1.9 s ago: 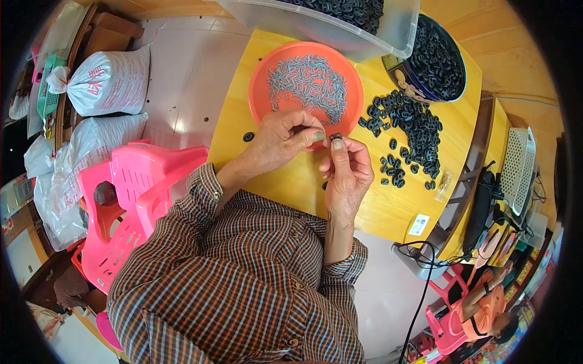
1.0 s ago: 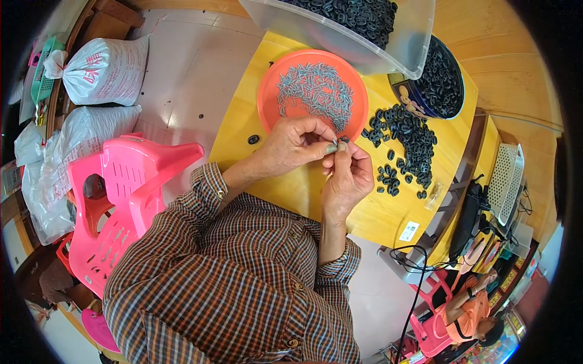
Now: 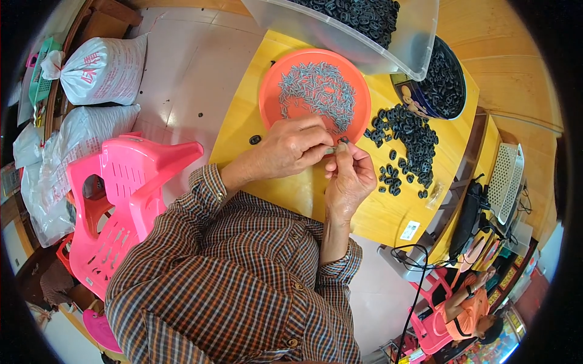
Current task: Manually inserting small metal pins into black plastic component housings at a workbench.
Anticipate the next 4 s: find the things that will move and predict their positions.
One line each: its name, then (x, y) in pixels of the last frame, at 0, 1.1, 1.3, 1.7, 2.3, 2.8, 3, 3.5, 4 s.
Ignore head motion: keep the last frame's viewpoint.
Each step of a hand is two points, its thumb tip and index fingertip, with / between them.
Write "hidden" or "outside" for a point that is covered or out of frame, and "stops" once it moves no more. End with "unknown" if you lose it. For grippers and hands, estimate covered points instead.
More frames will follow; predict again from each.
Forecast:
small black plastic insert: (343, 140) (341, 141) (341, 140) (340, 140) (336, 141) (338, 142) (340, 140) (344, 149) (346, 153)
left hand: (326, 149)/(325, 145) (322, 147)/(328, 144) (322, 147)/(328, 144) (321, 146)/(328, 142) (323, 143)/(324, 140) (323, 145)/(325, 143) (321, 144)/(324, 142) (292, 116)/(294, 113) (315, 130)/(318, 128)
right hand: (345, 146)/(344, 146) (345, 148)/(343, 145) (343, 147)/(341, 144) (343, 146)/(337, 144) (340, 147)/(338, 146) (342, 145)/(339, 148) (343, 145)/(341, 147) (347, 152)/(345, 156) (348, 157)/(349, 159)

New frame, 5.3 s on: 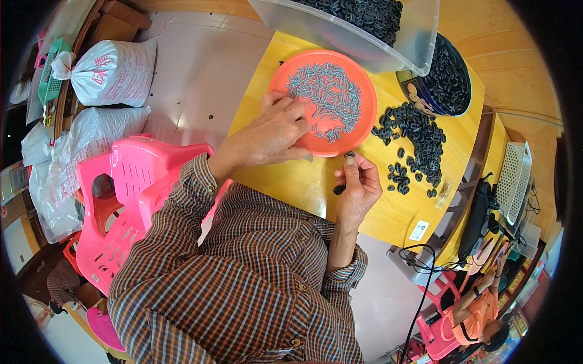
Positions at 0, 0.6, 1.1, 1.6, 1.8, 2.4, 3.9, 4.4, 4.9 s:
small black plastic insert: (350, 155) (343, 150) (347, 154) (362, 174) (366, 177) (363, 175) (369, 180) stops
left hand: (302, 148)/(302, 132) (299, 150)/(302, 145) (309, 150)/(310, 148) (345, 163)/(353, 159) (350, 168)/(358, 163) unknown
right hand: (352, 159)/(353, 157) (344, 154)/(345, 151) (351, 159)/(350, 155) (366, 179)/(363, 174) (370, 182)/(369, 178) (367, 180)/(366, 175) (372, 187)/(370, 180) stops

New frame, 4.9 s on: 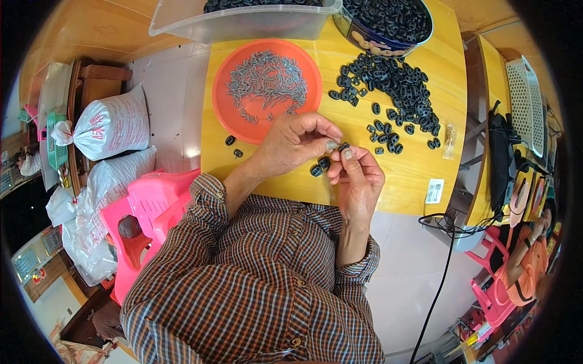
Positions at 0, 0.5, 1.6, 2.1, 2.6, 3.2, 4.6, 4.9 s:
right hand: (351, 151)/(343, 149) (347, 151)/(341, 151) (355, 151)/(349, 152) (355, 151)/(348, 151) (350, 154)/(346, 156) (354, 152)/(347, 154) (357, 152)/(352, 144) (355, 155)/(353, 141)

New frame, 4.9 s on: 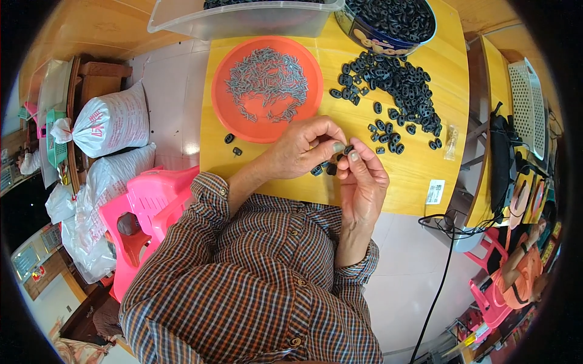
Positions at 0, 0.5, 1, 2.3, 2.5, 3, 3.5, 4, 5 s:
small black plastic insert: (349, 149) (347, 152) (347, 150) (353, 149) (355, 147) (354, 149) (367, 154) (369, 169) (389, 181)
left hand: (337, 145)/(340, 143) (335, 140)/(338, 140) (337, 140)/(339, 140) (339, 148)/(342, 146) (341, 146)/(343, 144) (340, 146)/(344, 142) (355, 156)/(357, 152) (365, 164)/(365, 164) (383, 178)/(389, 178)
right hand: (356, 154)/(354, 141) (355, 154)/(356, 143) (356, 152)/(358, 143) (355, 154)/(361, 148) (358, 151)/(360, 145) (359, 152)/(360, 147) (370, 159)/(372, 154) (371, 174)/(375, 168) (391, 187)/(392, 180)

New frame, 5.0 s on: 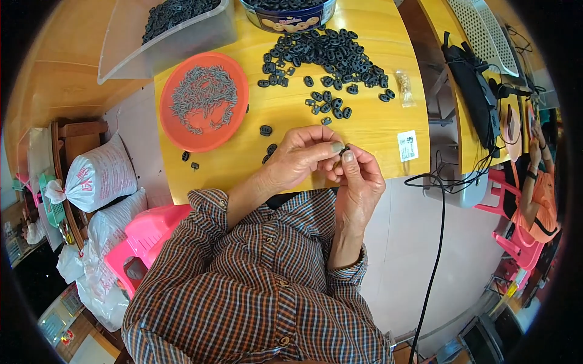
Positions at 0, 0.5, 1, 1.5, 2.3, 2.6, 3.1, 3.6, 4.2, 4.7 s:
right hand: (349, 154)/(349, 147) (354, 155)/(346, 154) (353, 155)/(344, 155) (351, 154)/(343, 155) (349, 155)/(342, 155) (349, 155)/(341, 157) (344, 158)/(341, 160) (349, 154)/(341, 156) stops

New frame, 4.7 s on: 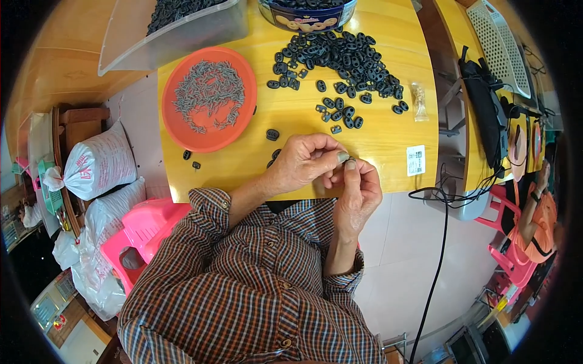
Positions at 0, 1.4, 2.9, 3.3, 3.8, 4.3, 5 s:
black oval plastic housing: (329, 103) hidden (332, 126) (334, 135) (337, 135) (338, 138) (341, 142)
left hand: (339, 154)/(344, 156) (310, 106)/(315, 100) (326, 131)/(335, 121) (327, 140)/(338, 127) (328, 137)/(341, 127) (328, 138)/(338, 129) (331, 149)/(341, 131)
right hand: (354, 162)/(348, 166) (351, 165)/(355, 160) (355, 165)/(357, 154) (353, 165)/(355, 156) (356, 165)/(351, 163) (356, 165)/(349, 166) (352, 163)/(347, 165)

